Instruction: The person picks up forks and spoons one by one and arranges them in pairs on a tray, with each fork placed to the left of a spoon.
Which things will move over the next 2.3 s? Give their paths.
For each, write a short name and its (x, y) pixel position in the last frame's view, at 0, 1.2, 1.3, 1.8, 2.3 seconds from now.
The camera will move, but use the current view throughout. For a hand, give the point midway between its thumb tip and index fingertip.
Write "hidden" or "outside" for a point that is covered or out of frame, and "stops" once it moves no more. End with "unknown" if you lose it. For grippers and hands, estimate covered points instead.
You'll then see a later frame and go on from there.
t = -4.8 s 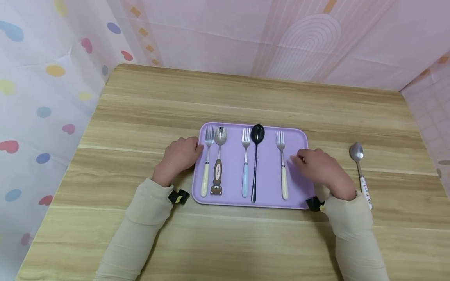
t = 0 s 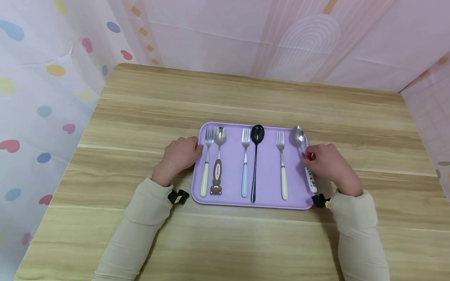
metal spoon with white patterned handle: (304, 158) (296, 161) stops
right hand: (295, 161) (287, 163) (287, 163) (285, 165) (283, 166)

